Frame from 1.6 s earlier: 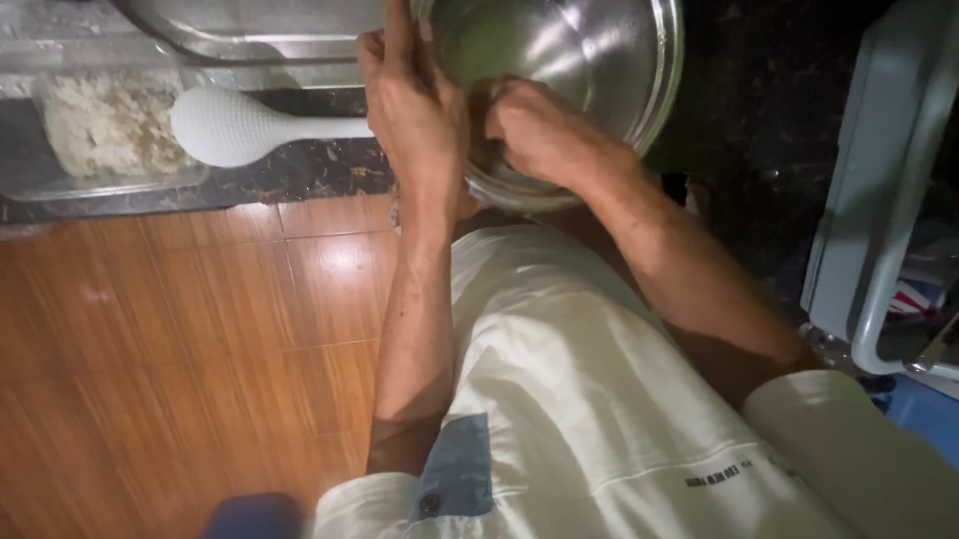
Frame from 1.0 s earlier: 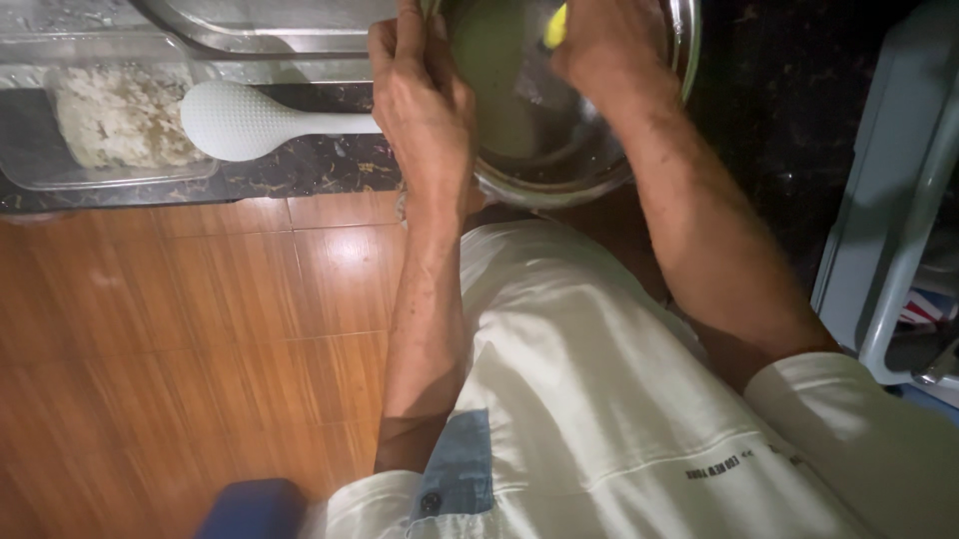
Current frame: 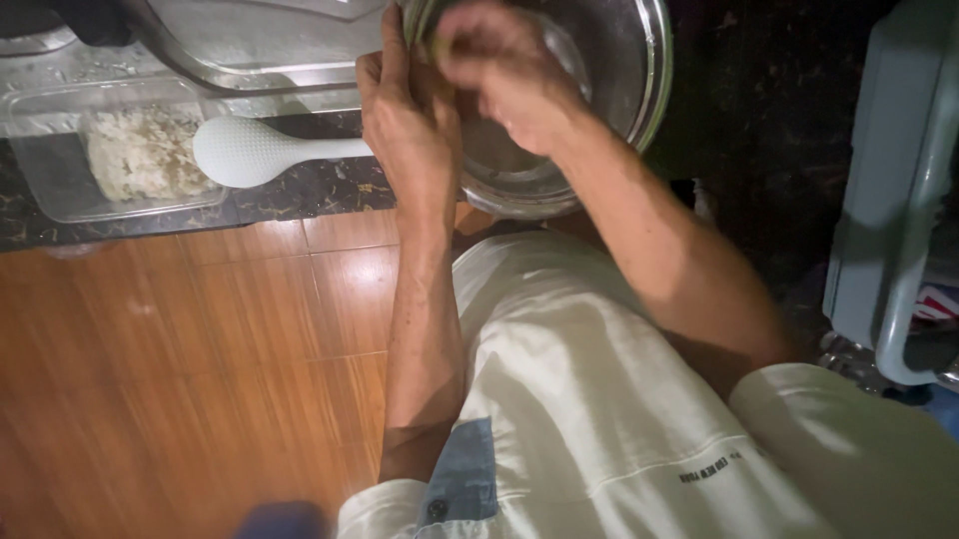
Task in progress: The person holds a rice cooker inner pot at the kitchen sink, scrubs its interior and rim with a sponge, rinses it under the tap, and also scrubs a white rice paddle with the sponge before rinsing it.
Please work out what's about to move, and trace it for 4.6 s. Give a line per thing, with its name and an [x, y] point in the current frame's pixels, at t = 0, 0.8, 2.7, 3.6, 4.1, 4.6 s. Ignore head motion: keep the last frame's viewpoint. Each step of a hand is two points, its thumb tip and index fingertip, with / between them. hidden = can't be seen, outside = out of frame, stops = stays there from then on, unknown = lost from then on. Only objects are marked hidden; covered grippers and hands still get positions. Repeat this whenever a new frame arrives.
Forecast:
yellow and green sponge: [442, 52] [483, 136] [519, 43] [511, 84] [525, 95] [539, 106]
left hand: [419, 57]/[387, 7] [423, 83]/outside [422, 48]/[402, 9] [422, 51]/outside [421, 46]/[399, 1] [422, 55]/[398, 2]
right hand: [459, 60]/[453, 41] [510, 162]/[482, 139] [531, 53]/[529, 43] [521, 95]/[509, 78] [483, 91]/[460, 79] [568, 125]/[554, 101]

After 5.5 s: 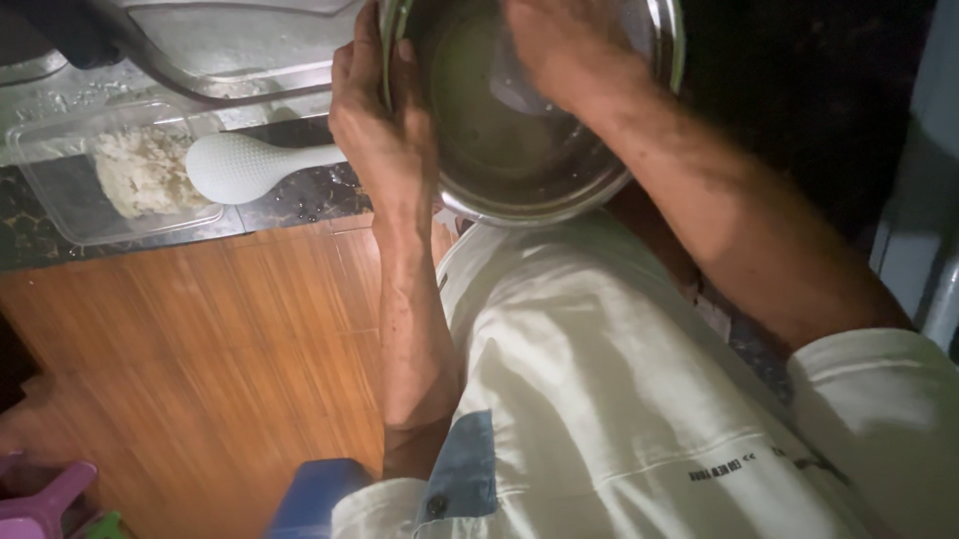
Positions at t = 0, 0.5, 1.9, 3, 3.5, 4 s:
stainless steel inner pot: [532, 75] [530, 75] [544, 124] [541, 135] [548, 123] [520, 103]
yellow and green sponge: [512, 75] [484, 112] [507, 153] [524, 171] [489, 157] hidden
left hand: [397, 46]/[365, 1] [397, 45]/outside [409, 99]/[385, 62] [413, 103]/[409, 86] [422, 98]/[407, 68] [395, 94]/[370, 55]
right hand: [528, 29]/[514, 17] [521, 117]/[489, 110] [525, 161]/[503, 137] [542, 174]/[529, 166] [499, 173]/[505, 161] [588, 124]/[558, 111]

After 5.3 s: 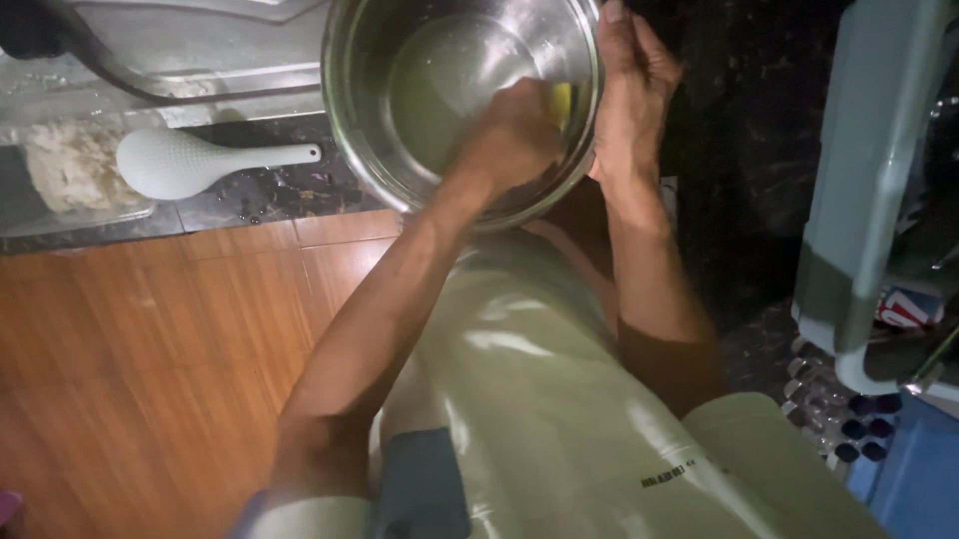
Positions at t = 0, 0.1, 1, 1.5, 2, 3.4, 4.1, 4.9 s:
stainless steel inner pot: [465, 85] [465, 86] [471, 85] [467, 86] [468, 86] [474, 85] [452, 114] [437, 125]
yellow and green sponge: [559, 103] [566, 90] [572, 9] [580, 47] outside [586, 117] [419, 56] [448, 54]
left hand: [551, 122]/[546, 107] [567, 102]/[557, 94] [578, 42]/[557, 9] [577, 71]/[576, 29] outside [565, 142]/[590, 102] [367, 116]/[377, 83] [385, 106]/[407, 68]
right hand: [615, 9]/[582, 24] [616, 13]/[588, 16] [622, 16]/[588, 32] [618, 7]/[590, 44] [615, 12]/[586, 50] outside/[592, 1] outside/[581, 42] outside/[559, 49]

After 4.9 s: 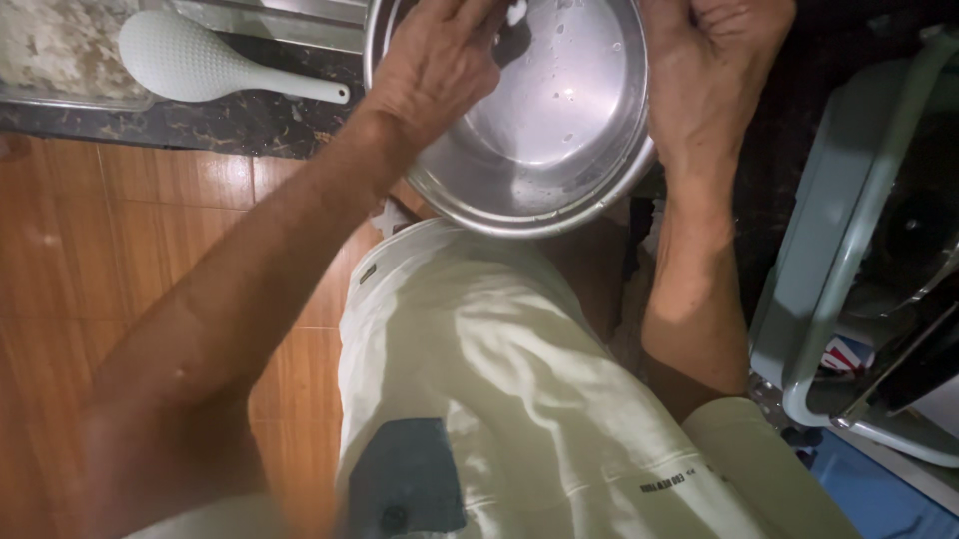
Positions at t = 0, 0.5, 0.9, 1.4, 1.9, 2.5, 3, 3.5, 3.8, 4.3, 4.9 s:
stainless steel inner pot: [512, 87] [520, 82] [529, 80] [533, 80] [536, 82] [542, 80] [540, 76] [530, 78] stops
yellow and green sponge: [506, 33] [507, 106] [519, 44] [584, 18] [532, 49] [534, 121] [535, 96] [512, 61] [602, 23] [557, 107] [596, 39]
left hand: [430, 68]/[461, 36] [463, 156]/[478, 104] [486, 76]/[488, 36] [589, 42]/[581, 17] [506, 89]/[517, 41] [517, 175]/[531, 149] [517, 155]/[531, 71] [502, 89]/[495, 40] [589, 56]/[596, 27] [513, 134]/[557, 105] [545, 91]/[590, 50]
right hand: outside/[655, 40] outside/[667, 43] outside/[675, 41] outside/[679, 53] outside/[682, 52] outside/[689, 64] outside/[691, 60] outside/[679, 52] outside/[665, 53] outside/[678, 71] outside/[674, 64]

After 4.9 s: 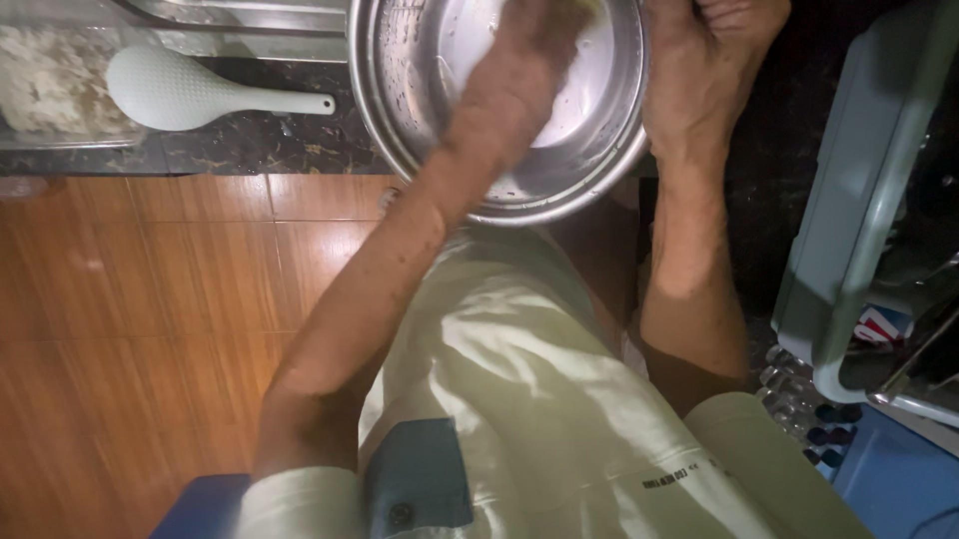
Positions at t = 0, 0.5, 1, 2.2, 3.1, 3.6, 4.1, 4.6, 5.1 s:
stainless steel inner pot: [501, 72] [504, 74] [507, 74] [518, 79] [521, 64] [499, 13] outside outside outside
yellow and green sponge: [578, 15] [499, 51] [518, 97] [526, 53] [542, 45] [455, 11] outside outside outside
left hand: [530, 76]/[573, 28] [477, 89]/[465, 27] [487, 155]/[487, 113] [547, 51]/[536, 35] [557, 37]/[530, 65] [537, 18]/[504, 58] outside [131, 32]/outside outside
right hand: outside/[656, 35] outside/[679, 32] outside/[675, 30] outside/[636, 14] [632, 23]/[633, 20] outside outside outside outside

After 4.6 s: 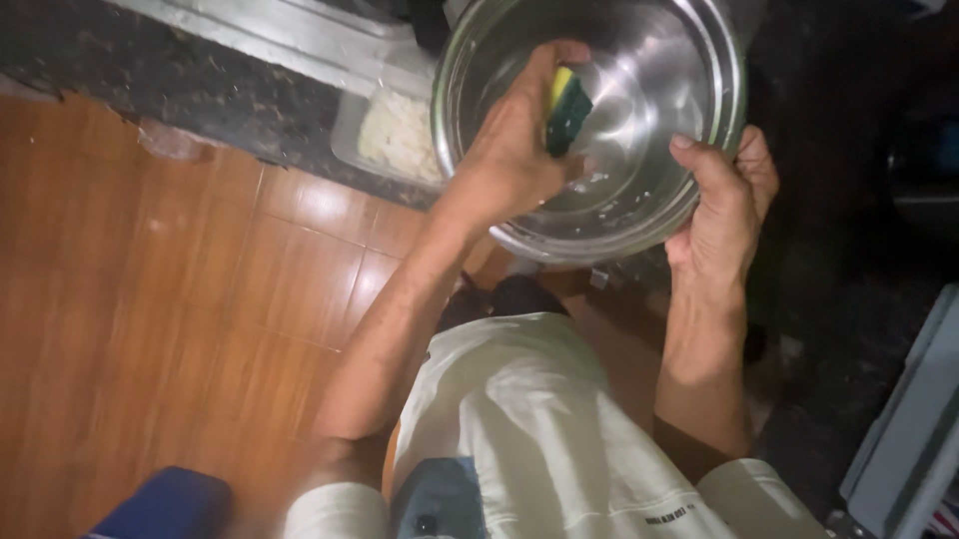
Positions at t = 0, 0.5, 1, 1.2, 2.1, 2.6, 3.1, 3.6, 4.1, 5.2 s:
stainless steel inner pot: [590, 112] [493, 8] outside outside outside outside outside outside outside outside
yellow and green sponge: [565, 109] outside outside outside hidden hidden hidden hidden outside outside
left hand: [594, 165]/[583, 53] outside outside outside outside outside outside outside outside outside
right hand: [686, 141]/[711, 138] [580, 37]/[600, 26] outside outside outside outside outside outside outside outside

